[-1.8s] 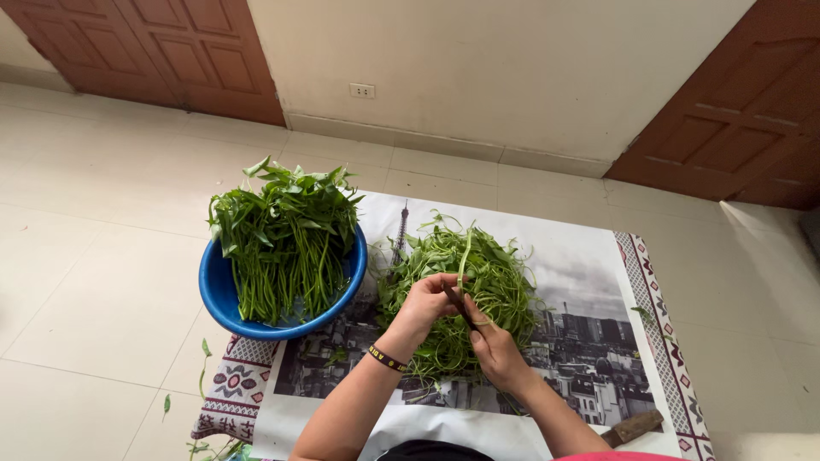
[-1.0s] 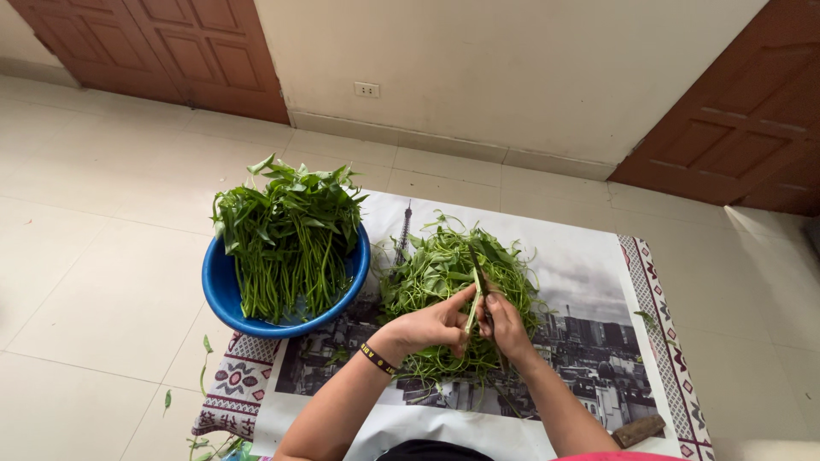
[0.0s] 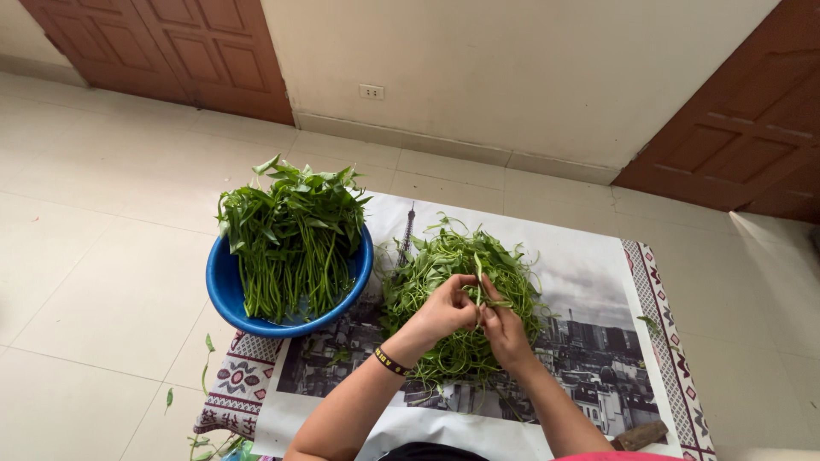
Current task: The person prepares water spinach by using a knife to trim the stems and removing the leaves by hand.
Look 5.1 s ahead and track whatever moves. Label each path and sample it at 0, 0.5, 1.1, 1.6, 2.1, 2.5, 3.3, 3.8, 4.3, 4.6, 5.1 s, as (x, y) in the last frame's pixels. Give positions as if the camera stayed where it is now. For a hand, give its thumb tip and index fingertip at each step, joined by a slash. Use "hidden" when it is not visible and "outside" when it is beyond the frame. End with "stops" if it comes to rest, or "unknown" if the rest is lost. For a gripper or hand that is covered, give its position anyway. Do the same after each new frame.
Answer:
small dark-bladed knife: (487, 305) (478, 314) (491, 293) (522, 293) (512, 293) (489, 322) (497, 333) (483, 325) stops
water spinach stem: (479, 282) (478, 285) (484, 316) hidden hidden hidden hidden hidden hidden hidden hidden
water spinach stem: hidden hidden hidden hidden (310, 232) (408, 218) (449, 259) (463, 264) (480, 270) (477, 283) (478, 286)
left hand: (475, 310)/(479, 282) (473, 305)/(476, 299) (479, 337)/(486, 288) (410, 274)/(409, 270) (320, 269)/(316, 270) (422, 263)/(424, 258) (462, 269)/(465, 264) (464, 269)/(466, 268) (479, 284)/(479, 284) (469, 316)/(476, 294) (475, 328)/(479, 303)
right hand: (487, 311)/(487, 277) (486, 326)/(486, 300) (497, 293)/(485, 308) (518, 296)/(519, 278) (512, 299)/(509, 270) (482, 332)/(481, 289) (499, 325)/(501, 291) (491, 348)/(484, 302) (491, 346)/(488, 302) (485, 347)/(484, 310) (484, 335)/(483, 299)

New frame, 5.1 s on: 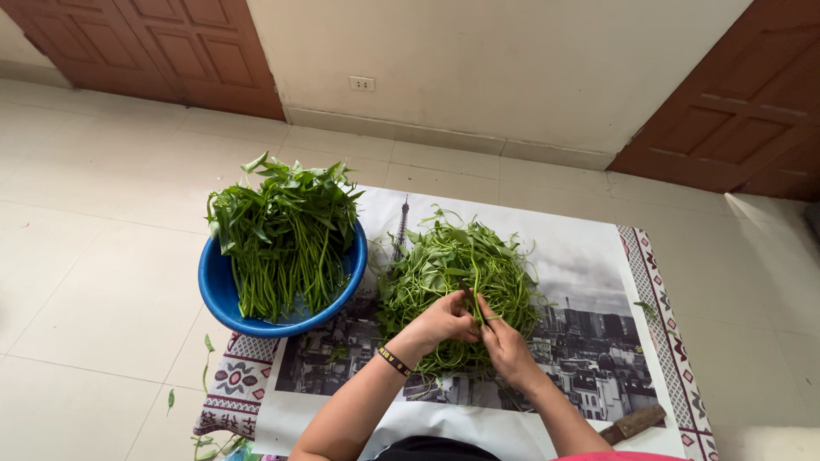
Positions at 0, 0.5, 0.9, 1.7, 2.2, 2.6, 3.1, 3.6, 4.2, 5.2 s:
small dark-bladed knife: (482, 321) (484, 312) (484, 295) (470, 311) (469, 301) (474, 302) (467, 316) (471, 306) (465, 306) (529, 275)
water spinach stem: (475, 278) (471, 288) (475, 302) (466, 255) (463, 264) (466, 298) (453, 262) (463, 270) (456, 274) hidden
left hand: (473, 320)/(476, 294) (462, 334)/(469, 289) (458, 343)/(477, 294) (457, 275)/(460, 275) (461, 294)/(463, 286) (457, 327)/(464, 278) (450, 273)/(453, 270) (459, 289)/(461, 274) (453, 293)/(456, 283) (498, 305)/(500, 301)
right hand: (482, 326)/(480, 291) (484, 312)/(479, 281) (482, 295)/(476, 275) (474, 327)/(473, 288) (472, 310)/(468, 276) (478, 299)/(460, 295) (467, 329)/(466, 288) (471, 307)/(470, 271) (473, 317)/(470, 285) (515, 285)/(521, 255)

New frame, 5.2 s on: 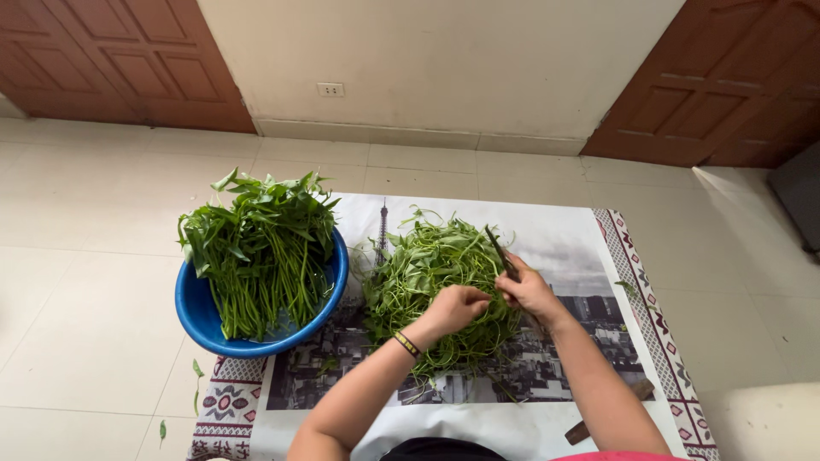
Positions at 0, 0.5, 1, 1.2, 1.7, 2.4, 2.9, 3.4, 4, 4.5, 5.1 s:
small dark-bladed knife: (511, 271) (495, 267) (479, 299) (463, 305) (482, 292) (473, 305) (470, 281) (496, 290) (489, 294) (468, 302) (459, 321)
split water spinach stem: (488, 298) (463, 294) (443, 261) (450, 258) (473, 280) (457, 273) (460, 306) hidden hidden hidden hidden
water spinach stem: hidden hidden hidden hidden hidden hidden hidden hidden (261, 248) (440, 279) (437, 263)
left hand: (483, 304)/(486, 301) (463, 304)/(461, 298) (447, 280)/(452, 275) (449, 277)/(453, 269) (473, 302)/(467, 272) (454, 299)/(458, 285) (451, 327)/(456, 270) (377, 276)/(377, 270) (279, 270)/(273, 272) (434, 292)/(438, 287) (434, 280)/(439, 280)
right hand: (498, 283)/(502, 252) (480, 265)/(474, 247) (471, 300)/(465, 268) (463, 317)/(461, 277) (479, 296)/(466, 282) (469, 311)/(466, 281) (472, 289)/(462, 297) (492, 275)/(486, 281) (488, 281)/(477, 276) (475, 290)/(461, 306) (459, 332)/(452, 298)

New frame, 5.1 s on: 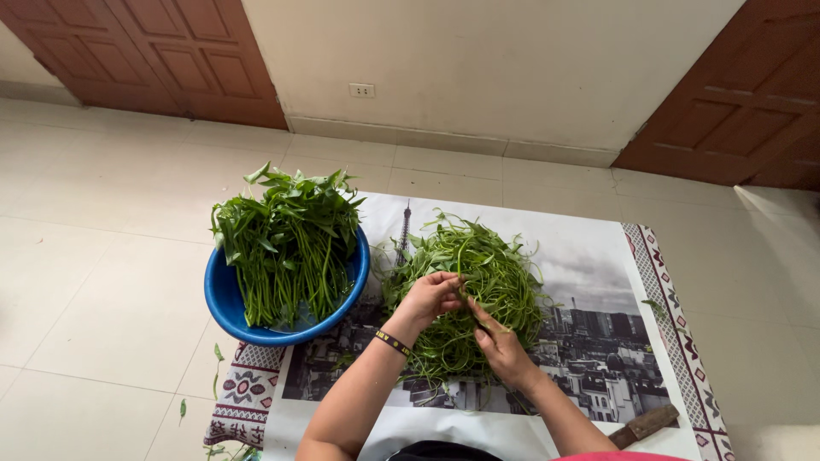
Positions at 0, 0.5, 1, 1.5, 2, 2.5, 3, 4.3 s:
small dark-bladed knife: (478, 321) (476, 330) (502, 317) (477, 318) (473, 313) (488, 303) (508, 303) (480, 307)
water spinach stem: (459, 262) (459, 275) (475, 282) (471, 278) (470, 279) (476, 294) (468, 273) (470, 298)
left hand: (455, 279)/(460, 280) (455, 277)/(458, 277) (468, 284)/(469, 283) (464, 281)/(469, 283) (464, 303)/(471, 296) (468, 324)/(472, 288) (466, 298)/(471, 288) (465, 324)/(473, 282)
right hand: (478, 332)/(472, 298) (475, 341)/(472, 299) (492, 312)/(500, 280) (482, 334)/(473, 292) (476, 321)/(471, 283) (484, 301)/(481, 277) (507, 286)/(501, 278) (476, 293)/(465, 278)

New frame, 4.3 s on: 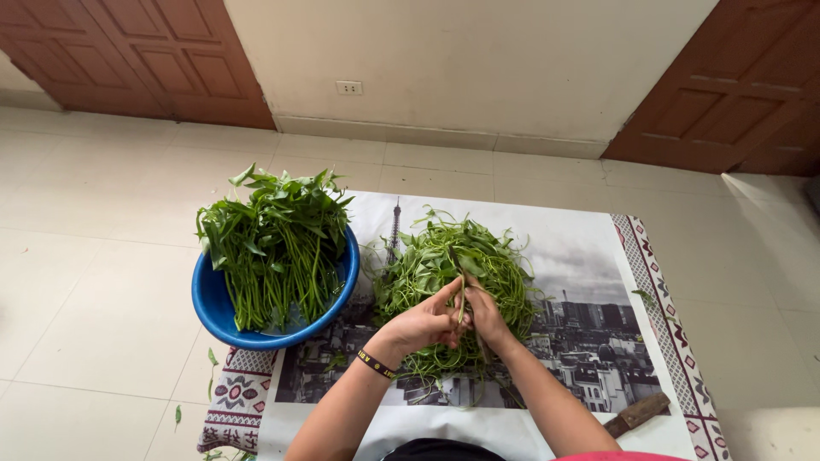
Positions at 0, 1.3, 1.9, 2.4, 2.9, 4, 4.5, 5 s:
small dark-bladed knife: (471, 305) (545, 273) (525, 287) (518, 288) (498, 317) (483, 348) (478, 318) (485, 306)
leafy water spinach piece: hidden hidden (503, 290) (498, 288) (501, 295) (468, 298) (467, 286) (474, 262)
left hand: (456, 322)/(464, 279) (491, 296)/(489, 295) (499, 298)/(499, 297) (492, 301)/(493, 301) (478, 292)/(482, 286) (460, 301)/(463, 294) (462, 287)/(463, 278) (468, 294)/(471, 275)
right hand: (468, 291)/(456, 276) (525, 276)/(535, 244) (507, 282)/(506, 275) (503, 285)/(504, 267) (497, 321)/(496, 290) (485, 330)/(469, 307) (475, 312)/(474, 284) (477, 302)/(472, 277)

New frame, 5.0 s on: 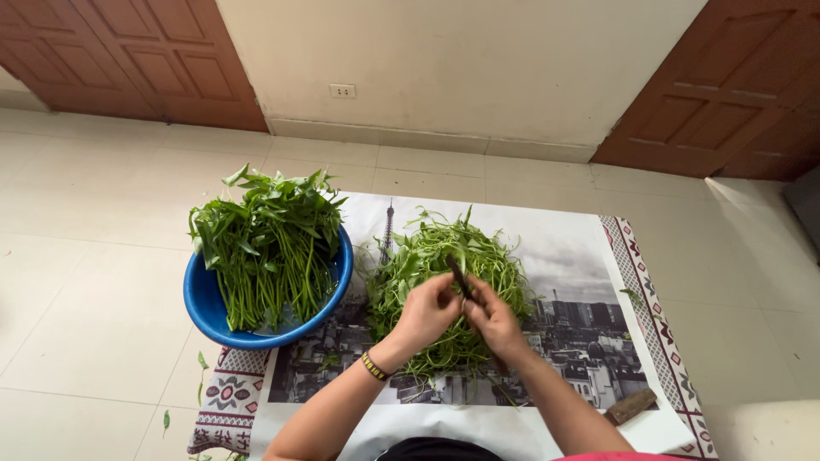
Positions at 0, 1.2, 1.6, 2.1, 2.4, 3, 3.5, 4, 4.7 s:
small dark-bladed knife: (474, 306) (493, 304) (476, 320) (464, 345) (463, 337) (450, 337) (461, 328) (472, 312) (486, 288)
water spinach stem: hidden (291, 248) (346, 243) (460, 247) (456, 257) (446, 274) (453, 278) (453, 294) (447, 248)
left hand: (457, 294)/(459, 275) (298, 276)/(297, 277) (370, 277)/(375, 271) (451, 284)/(465, 278) (453, 294)/(465, 292) (437, 333)/(447, 318) (445, 345)/(446, 309) (444, 355)/(449, 310) (447, 282)/(452, 271)
right hand: (465, 302)/(461, 277) (491, 281)/(478, 272) (481, 316)/(476, 284) (467, 362)/(458, 318) (466, 351)/(458, 309) (457, 350)/(445, 308) (460, 333)/(452, 298) (467, 305)/(459, 277) (484, 271)/(463, 264)

